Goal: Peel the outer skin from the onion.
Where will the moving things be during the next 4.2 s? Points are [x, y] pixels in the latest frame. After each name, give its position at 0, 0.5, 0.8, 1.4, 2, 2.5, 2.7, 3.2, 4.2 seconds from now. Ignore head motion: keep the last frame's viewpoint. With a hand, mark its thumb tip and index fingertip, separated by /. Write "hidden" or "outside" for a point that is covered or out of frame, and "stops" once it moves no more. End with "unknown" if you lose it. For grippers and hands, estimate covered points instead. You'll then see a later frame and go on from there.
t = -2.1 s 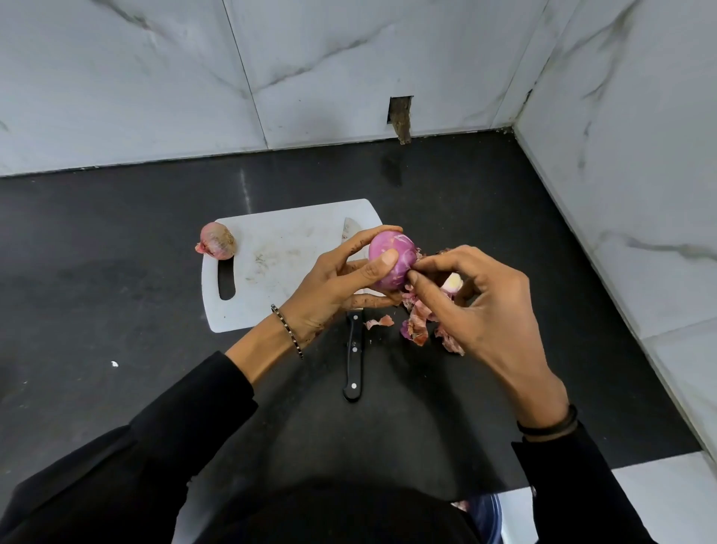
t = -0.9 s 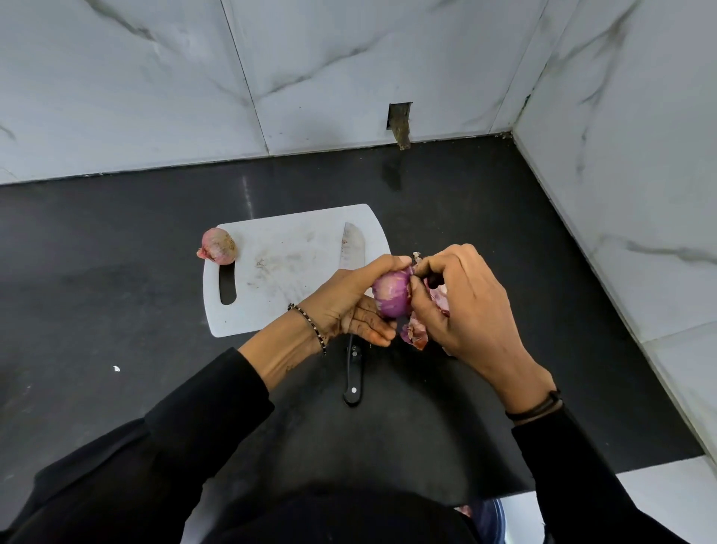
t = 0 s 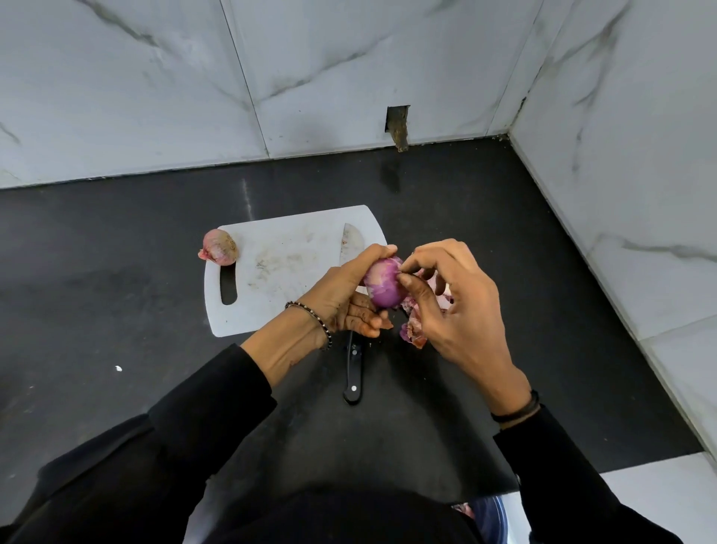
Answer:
left hand: [398, 249]/[394, 295] [389, 234]/[394, 291] [399, 239]/[405, 288] [397, 232]/[397, 289] [407, 247]/[404, 298] [405, 254]/[402, 318] [403, 249]/[403, 305] [388, 250]/[403, 314] [387, 254]/[405, 298]
right hand: [406, 279]/[406, 275] [439, 270]/[428, 260] [437, 273]/[436, 265] [408, 278]/[413, 249] [415, 278]/[414, 275] [419, 281]/[410, 275] [414, 271]/[413, 271] [449, 243]/[448, 246] [413, 280]/[408, 269]

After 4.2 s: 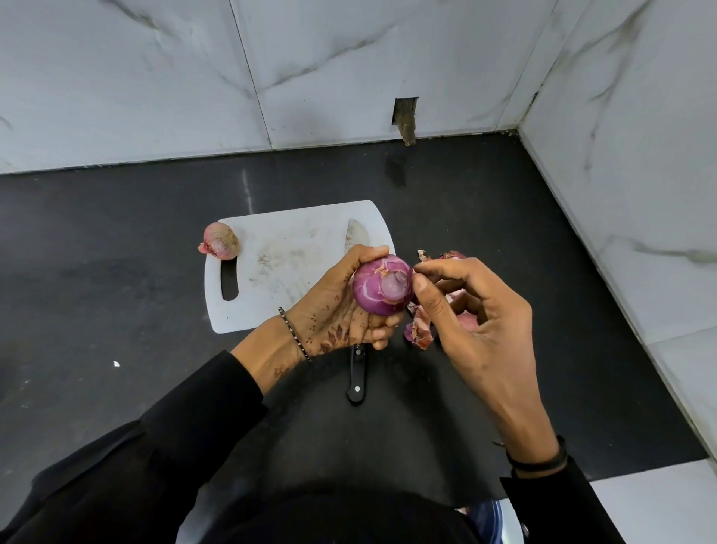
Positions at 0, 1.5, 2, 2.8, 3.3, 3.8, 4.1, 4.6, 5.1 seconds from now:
large purple onion: [383, 285] [404, 280] [403, 283] [395, 280] [395, 295] [393, 279] [394, 277] [381, 278] [384, 277]
left hand: [397, 255]/[413, 299] [405, 293]/[410, 269] [402, 282]/[410, 276] [409, 285]/[407, 280] [413, 263]/[404, 300] [407, 250]/[405, 281] [409, 263]/[407, 268] [385, 243]/[414, 298] [392, 238]/[418, 291]
right hand: [423, 284]/[418, 272] [417, 301]/[430, 299] [431, 295]/[435, 282] [418, 290]/[423, 288] [416, 278]/[423, 272] [460, 258]/[457, 260] [454, 286]/[453, 279] [446, 286]/[443, 274] [435, 289]/[432, 276]

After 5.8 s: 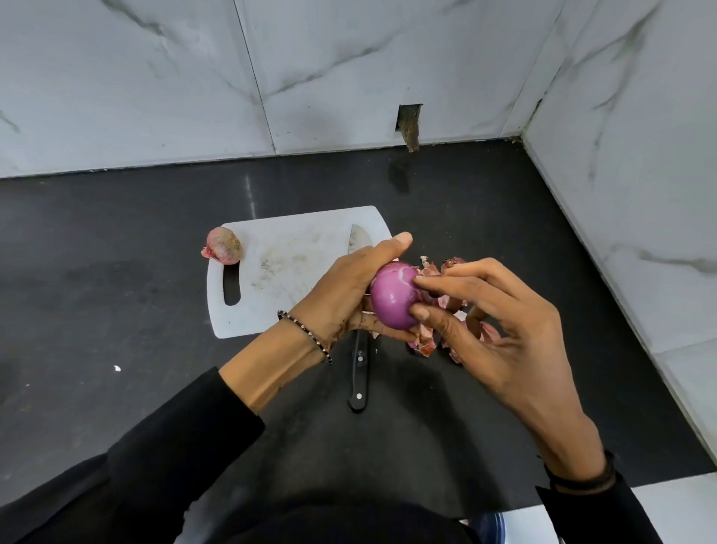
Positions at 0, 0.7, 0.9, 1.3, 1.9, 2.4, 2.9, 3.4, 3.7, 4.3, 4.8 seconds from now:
large purple onion: [397, 295] [413, 277] [411, 280] [412, 281] [408, 279] [408, 282] [415, 269] [405, 255] [404, 264] [420, 259] [419, 275]
left hand: [412, 239]/[408, 271] [410, 275]/[411, 263] [412, 283]/[409, 263] [418, 277]/[413, 266] [412, 293]/[405, 261] [413, 291]/[403, 269] [412, 266]/[409, 257] [412, 288]/[400, 241] [411, 269]/[399, 251] [421, 245]/[414, 249] [426, 250]/[437, 270]
right hand: [426, 311]/[422, 277] [430, 300]/[435, 277] [426, 305]/[432, 290] [421, 299]/[435, 290] [437, 298]/[431, 284] [422, 303]/[437, 299] [437, 282]/[441, 246] [425, 282]/[425, 275] [430, 280]/[424, 274] [453, 264]/[448, 247] [437, 262]/[436, 258]

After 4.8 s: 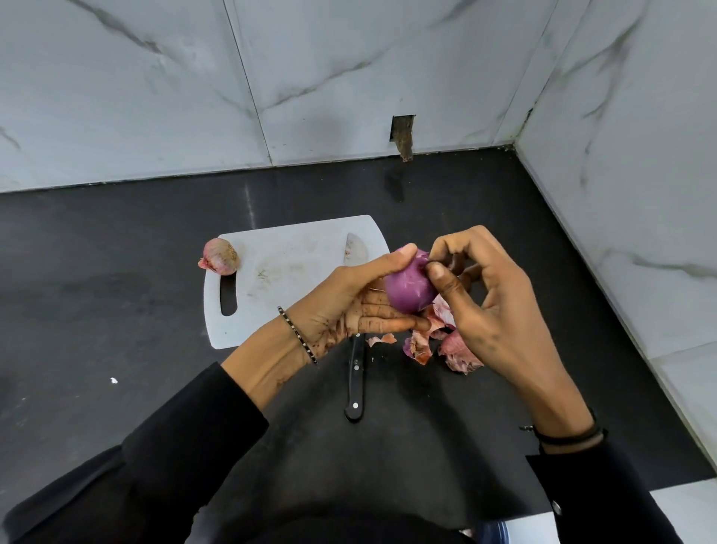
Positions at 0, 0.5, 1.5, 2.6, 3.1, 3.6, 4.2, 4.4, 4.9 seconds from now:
large purple onion: [411, 284] [406, 287] [388, 294] [391, 302] [386, 299] [361, 287] [283, 268] [265, 250] [249, 236]
left hand: [417, 260]/[430, 278] [409, 262]/[426, 296] [386, 296]/[401, 286] [396, 313]/[409, 281] [387, 328]/[408, 275] [373, 314]/[363, 266] [263, 257]/[262, 244] [234, 271]/[225, 233] [225, 260]/[201, 233]
right hand: [430, 270]/[428, 267] [431, 281]/[431, 281] [443, 285]/[434, 273] [414, 293]/[423, 293] [461, 282]/[441, 295] [374, 334]/[379, 263] [283, 296]/[296, 251] [268, 278]/[279, 232] [248, 264]/[260, 217]

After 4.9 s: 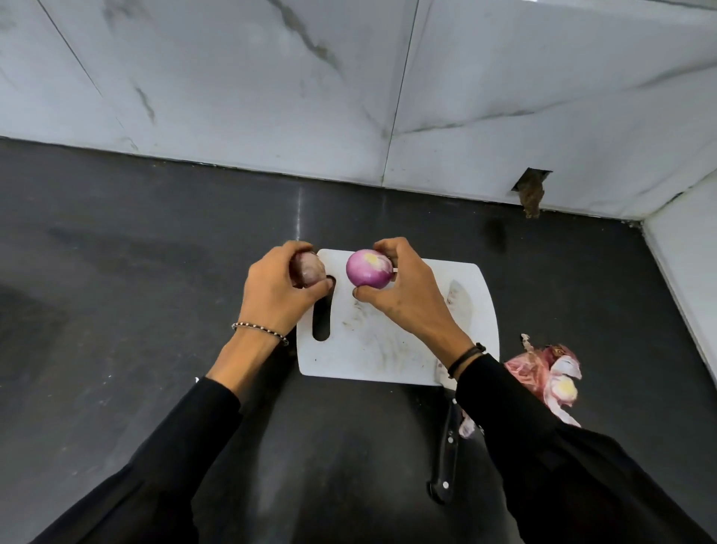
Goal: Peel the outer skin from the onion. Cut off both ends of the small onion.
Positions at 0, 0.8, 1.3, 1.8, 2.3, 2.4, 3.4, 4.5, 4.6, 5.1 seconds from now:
large purple onion: [370, 270] [331, 281] stops
small unpeeled onion: [307, 269] [310, 265] [391, 314] [406, 329] [417, 334] [426, 332] [433, 326] [433, 332] [437, 331] [445, 331]
black-handled knife: [453, 395] [453, 395] [453, 395] [457, 387] [517, 387] [522, 385] [504, 389] [496, 389] [496, 392] [498, 397]
left hand: [333, 284]/[314, 250] [335, 279]/[313, 246] [419, 338]/[402, 297] [436, 359]/[422, 313] [428, 364]/[433, 313] [436, 362]/[441, 311] [442, 318]/[444, 310] [455, 361]/[446, 312] [460, 361]/[454, 313] [457, 359]/[461, 305]
right hand: [352, 294]/[375, 246] [326, 304]/[348, 260] [426, 358]/[441, 345] [449, 395]/[473, 409] [507, 395]/[515, 412] [516, 392]/[517, 399] [499, 397]/[499, 393] [500, 391]/[488, 409] [498, 394]/[487, 409] [495, 400]/[486, 406]

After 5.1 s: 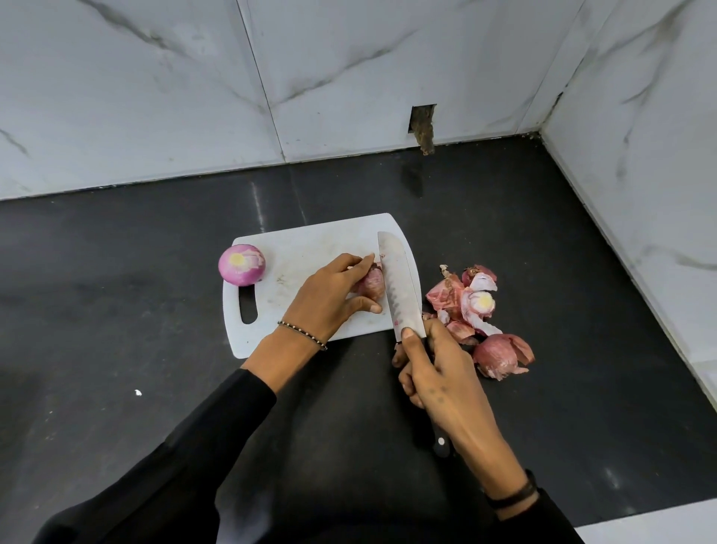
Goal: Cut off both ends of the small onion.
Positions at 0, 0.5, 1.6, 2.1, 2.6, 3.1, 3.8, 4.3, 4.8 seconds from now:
small unpeeled onion: [370, 282] [374, 282] [390, 275] [366, 277] [366, 280] [378, 277] [387, 274] [376, 278] [360, 285]
black-handled knife: [409, 325] [404, 318] [405, 298] [413, 297] [401, 306] [398, 294] [397, 305] [397, 310] [442, 318]
left hand: [377, 303]/[371, 254] [365, 297]/[370, 255] [380, 282]/[388, 264] [367, 293]/[371, 254] [380, 296]/[370, 259] [366, 286]/[376, 261] [373, 284]/[379, 265] [371, 290]/[370, 267] [366, 306]/[357, 263]
right hand: [404, 328]/[400, 336] [400, 324]/[396, 345] [408, 316]/[405, 323] [410, 296]/[408, 325] [396, 313]/[396, 334] [401, 315]/[400, 320] [403, 336]/[401, 326] [408, 339]/[406, 327] [439, 326]/[434, 341]

